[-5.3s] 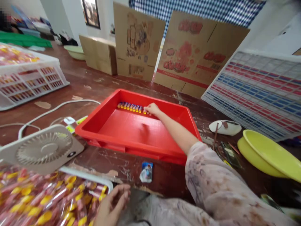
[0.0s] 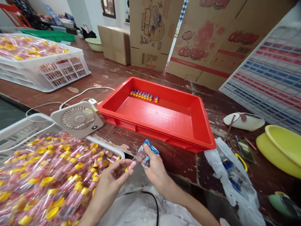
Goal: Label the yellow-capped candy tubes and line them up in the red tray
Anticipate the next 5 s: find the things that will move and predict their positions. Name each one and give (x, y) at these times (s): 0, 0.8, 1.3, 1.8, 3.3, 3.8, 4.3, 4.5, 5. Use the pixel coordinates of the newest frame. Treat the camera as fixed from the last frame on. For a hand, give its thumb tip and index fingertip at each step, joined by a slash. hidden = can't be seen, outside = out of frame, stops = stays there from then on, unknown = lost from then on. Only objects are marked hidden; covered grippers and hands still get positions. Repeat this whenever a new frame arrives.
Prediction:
yellow-capped candy tube: (134, 163) (133, 161) (135, 157) (133, 156) (160, 99) (157, 98) stops
stack of blue label sleeves: (150, 152) (146, 158) (144, 160) (140, 164) (165, 100) (164, 98) (159, 135) (150, 156) (145, 165)
left hand: (135, 169)/(133, 163) (133, 167)/(129, 157) (132, 166)/(133, 156) (130, 161)/(128, 159) unknown
right hand: (145, 145)/(145, 150) (135, 156)/(134, 155) (134, 158)/(133, 157) (130, 161)/(131, 161) (159, 96)/(160, 98) (157, 94)/(157, 96) (151, 135)/(151, 136) (139, 157)/(146, 156) (138, 166)/(136, 166)

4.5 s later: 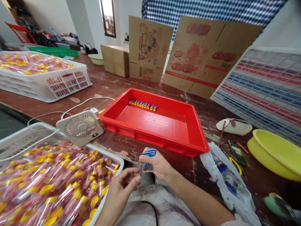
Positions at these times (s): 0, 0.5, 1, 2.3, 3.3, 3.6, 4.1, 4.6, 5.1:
stack of blue label sleeves: (148, 159) (144, 168) (144, 165) (149, 158) (148, 159) (146, 158) (146, 160) (148, 158) (145, 165)
left hand: (141, 176)/(140, 172) (138, 173)/(139, 185) (134, 168)/(137, 176) (134, 174)/(133, 169) (135, 174)/(134, 169) (136, 174)/(134, 168) (134, 172)/(132, 164) (134, 172)/(133, 164) (134, 171)/(134, 161)
right hand: (139, 159)/(145, 159) (138, 169)/(136, 170) (139, 164)/(140, 164) (145, 151)/(144, 155) (143, 152)/(143, 158) (138, 158)/(139, 159) (138, 160)/(135, 161) (138, 162)/(136, 157) (136, 170)/(132, 172)

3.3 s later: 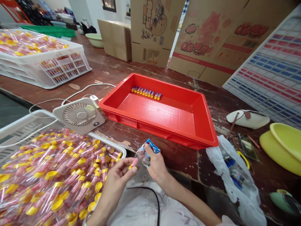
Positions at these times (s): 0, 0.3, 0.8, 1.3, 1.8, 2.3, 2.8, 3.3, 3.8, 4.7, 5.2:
yellow-capped candy tube: (135, 161) (135, 161) (135, 159) (137, 160) (137, 162) (136, 157) stops
stack of blue label sleeves: (151, 151) (149, 151) (148, 153) (150, 152) (147, 158) (150, 154) (148, 157) (150, 155) (153, 153) stops
left hand: (137, 166)/(136, 160) (137, 167)/(136, 160) (136, 165)/(134, 156) (136, 165)/(134, 156) (136, 165)/(136, 153) (134, 167)/(136, 152) (129, 161)/(129, 158) (124, 165)/(127, 161) (127, 163)/(129, 154) stops
right hand: (146, 145)/(145, 150) (140, 150)/(141, 151) (140, 153)/(137, 153) (140, 155)/(137, 149) (138, 164)/(133, 164) (141, 152)/(141, 154) (139, 158)/(138, 153) (141, 153)/(144, 159) (144, 150)/(143, 149) (146, 148)/(147, 153) (146, 147)/(147, 152)

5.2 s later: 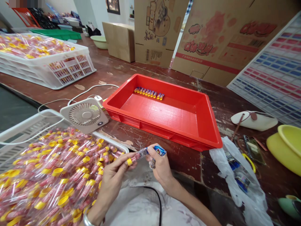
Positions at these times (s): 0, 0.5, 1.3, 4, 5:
yellow-capped candy tube: (137, 156) (137, 158) (136, 155) (165, 98) (165, 98)
stack of blue label sleeves: (157, 154) (150, 156) (146, 159) (155, 128) (151, 155)
left hand: (130, 161)/(133, 154) (136, 161)/(137, 153) (134, 160)/(133, 158) (137, 161)/(136, 158) (107, 161)/(106, 167)
right hand: (149, 147)/(150, 152) (141, 152)/(138, 151) (135, 157)/(134, 154) (144, 126)/(148, 129) (142, 154)/(148, 158)

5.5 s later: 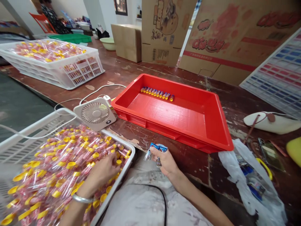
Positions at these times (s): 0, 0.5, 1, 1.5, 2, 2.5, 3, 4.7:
yellow-capped candy tube: hidden hidden (133, 155) (142, 154) (141, 152) (142, 151) (141, 152) (177, 98)
stack of blue label sleeves: (159, 152) (157, 152) (161, 147) (160, 147) (152, 154) (155, 153) (152, 155) (172, 150)
left hand: (115, 163)/(115, 164) (126, 152)/(125, 155) (134, 159)/(132, 153) (141, 160)/(141, 154) (141, 158)/(137, 149) (139, 159)/(140, 149) (136, 156)/(135, 153) (177, 100)/(173, 101)
right hand: (150, 148)/(155, 154) (150, 147)/(154, 154) (156, 140)/(158, 147) (154, 141)/(156, 148) (143, 151)/(143, 153) (148, 148)/(148, 151) (144, 151)/(146, 154) (167, 149)/(161, 150)

